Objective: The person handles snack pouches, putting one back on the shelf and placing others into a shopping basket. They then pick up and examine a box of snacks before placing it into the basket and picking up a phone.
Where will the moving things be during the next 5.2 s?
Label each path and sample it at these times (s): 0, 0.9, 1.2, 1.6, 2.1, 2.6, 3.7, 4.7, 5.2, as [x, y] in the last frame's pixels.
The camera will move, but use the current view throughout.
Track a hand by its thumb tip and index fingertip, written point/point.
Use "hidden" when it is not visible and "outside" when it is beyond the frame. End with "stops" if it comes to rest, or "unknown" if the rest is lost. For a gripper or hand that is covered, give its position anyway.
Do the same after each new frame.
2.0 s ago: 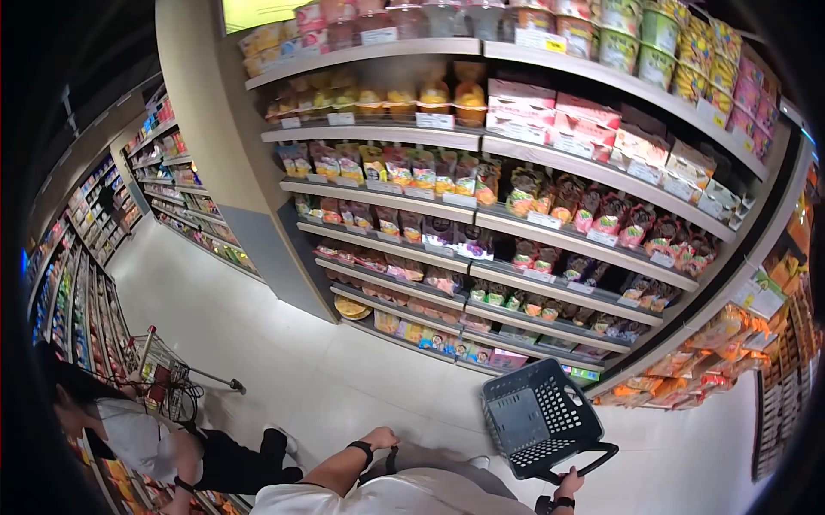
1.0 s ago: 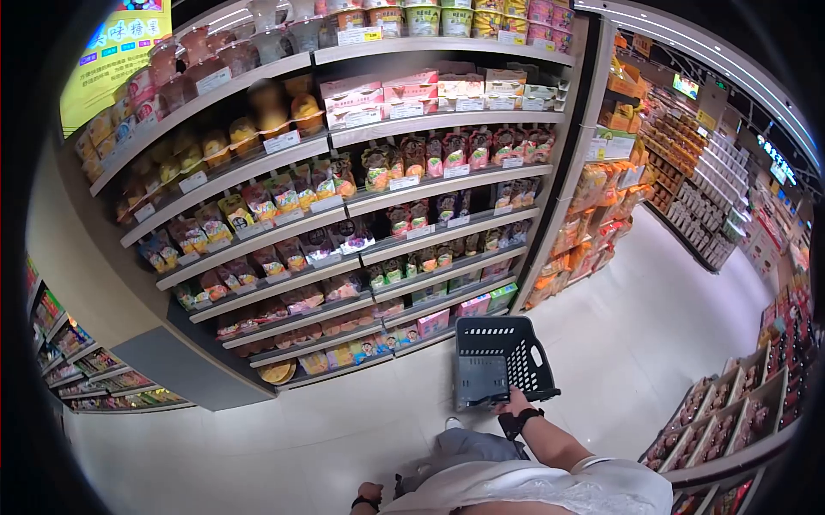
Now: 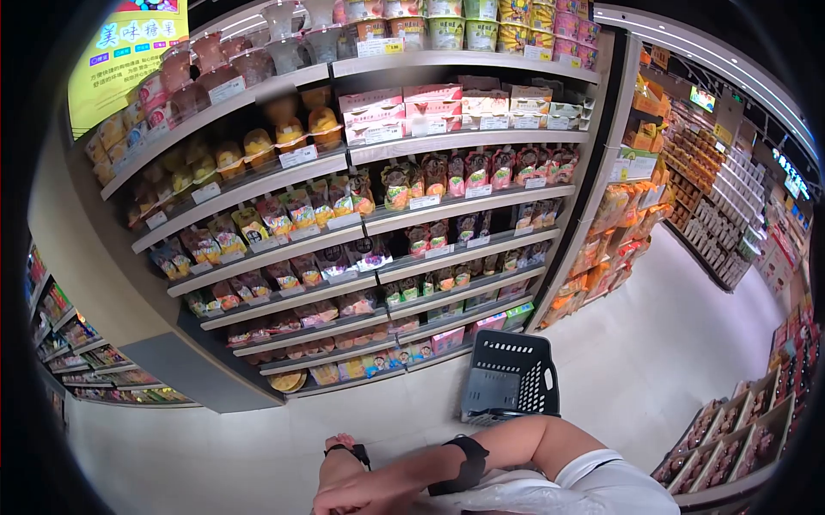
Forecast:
left hand: [345, 405]/[345, 408] [303, 417]/[306, 419] [295, 402]/[297, 404] [302, 406]/[302, 410] [314, 415]/[312, 415] [330, 408]/[331, 411] [277, 380]/[278, 384] [292, 342]/[293, 348] [267, 342]/[271, 347]
right hand: outside outside [325, 495]/[338, 493] outside outside [321, 506]/[332, 494] outside outside [353, 505]/[355, 506]

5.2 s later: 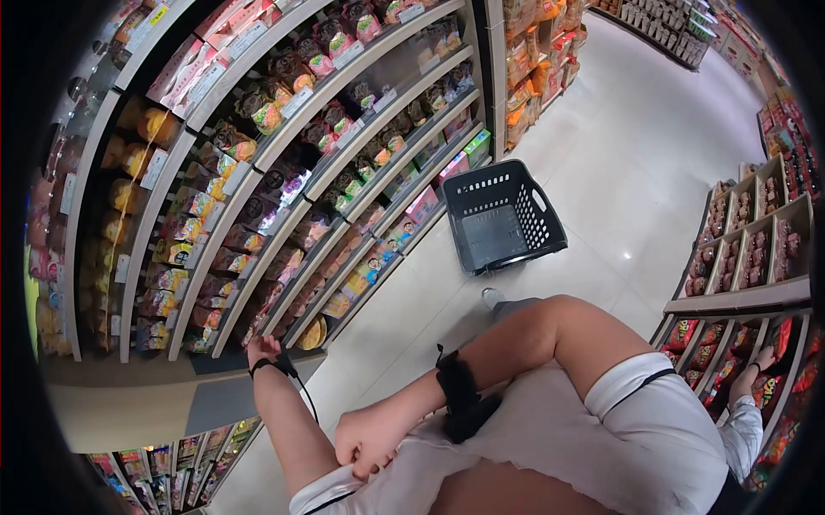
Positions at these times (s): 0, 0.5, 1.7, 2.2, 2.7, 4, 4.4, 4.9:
dark plastic shopping basket: [503, 218] [503, 218] [513, 223] [515, 208] [521, 186] [531, 178] stops
left hand: [255, 332]/[260, 333] [305, 327]/[311, 330] [449, 397]/[450, 395] [427, 391]/[428, 391] [436, 357]/[437, 359] [210, 77]/[200, 72] stops
right hand: [366, 476]/[372, 472] [409, 311]/[400, 299] [497, 278]/[505, 272] [500, 254]/[508, 248] [504, 213]/[513, 213] [502, 186]/[511, 190] stops

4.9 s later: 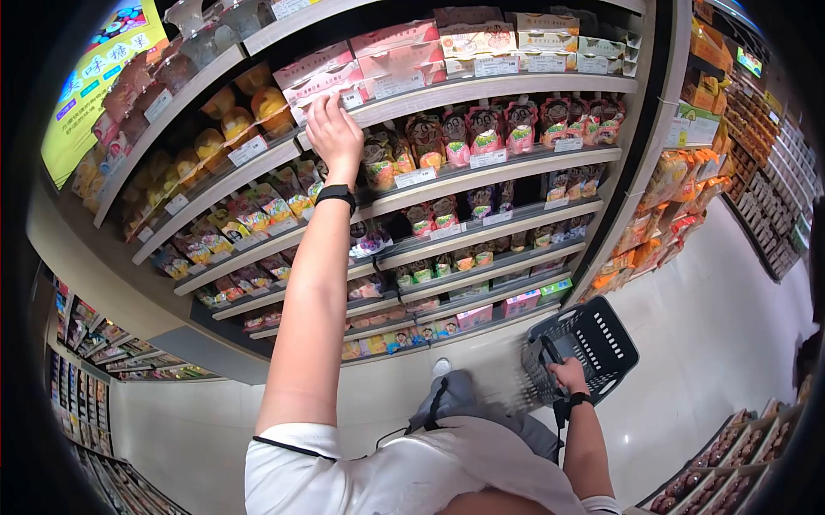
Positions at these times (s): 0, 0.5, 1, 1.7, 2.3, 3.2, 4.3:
left hand: [344, 110]/[337, 94] [345, 111]/[338, 94] [346, 112]/[338, 94] [342, 110]/[335, 92] [342, 110]/[335, 91] [343, 110]/[336, 94] [369, 114]/[336, 95]
right hand: [550, 367]/[555, 374] [554, 362]/[559, 372] [555, 358]/[560, 368] [550, 362]/[555, 374] [521, 382]/[522, 388] [547, 379]/[556, 370] [556, 353]/[565, 364]

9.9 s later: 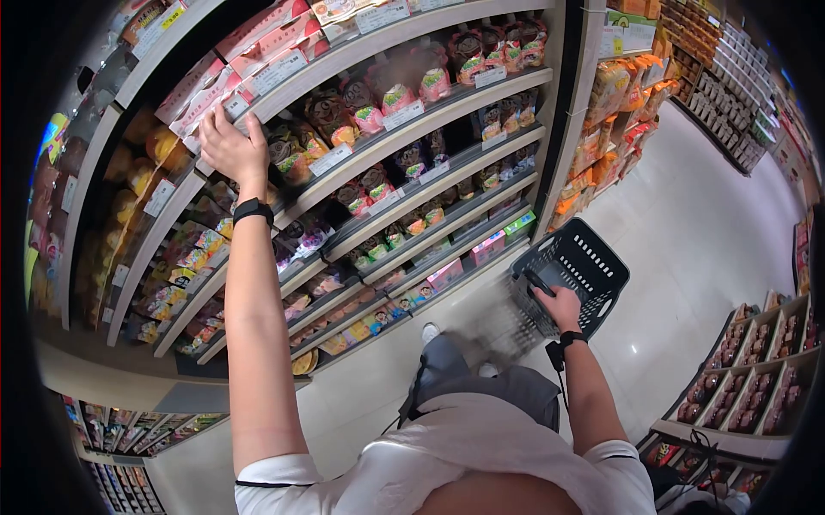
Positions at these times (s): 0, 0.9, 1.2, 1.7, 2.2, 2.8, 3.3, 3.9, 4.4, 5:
dark plastic shopping basket: [570, 277] [569, 279] [563, 285] [556, 293] [544, 308] [535, 312] [538, 307] stops
left hand: [253, 112]/[221, 104] [252, 113]/[220, 105] [252, 112]/[220, 104] [253, 115]/[217, 105] [320, 187]/[285, 147] [243, 323]/[255, 316] [292, 298]/[313, 301] [427, 388]/[422, 388] [428, 385]/[419, 391] [441, 389]/[443, 380]
right hand: [537, 291]/[550, 296] [533, 301]/[545, 306] [520, 325]/[530, 328] [518, 330]/[523, 327] [519, 332]/[523, 329] [519, 337]/[523, 335] stops

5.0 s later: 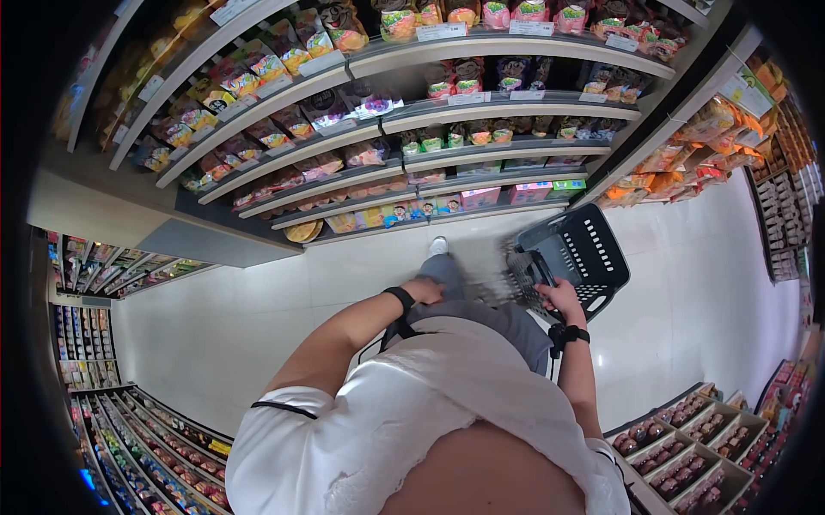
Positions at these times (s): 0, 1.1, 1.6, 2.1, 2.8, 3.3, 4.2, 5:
dark plastic shopping basket: [572, 263] [595, 262] stops
left hand: [444, 303]/[448, 295] [508, 346]/[528, 334] [523, 343]/[536, 336] [511, 372]/[529, 370] [532, 360]/[533, 352] stops
right hand: [539, 287]/[543, 288] [543, 284]/[544, 285] [549, 274]/[552, 280] [550, 272]/[554, 279] [551, 272]/[555, 280] stops

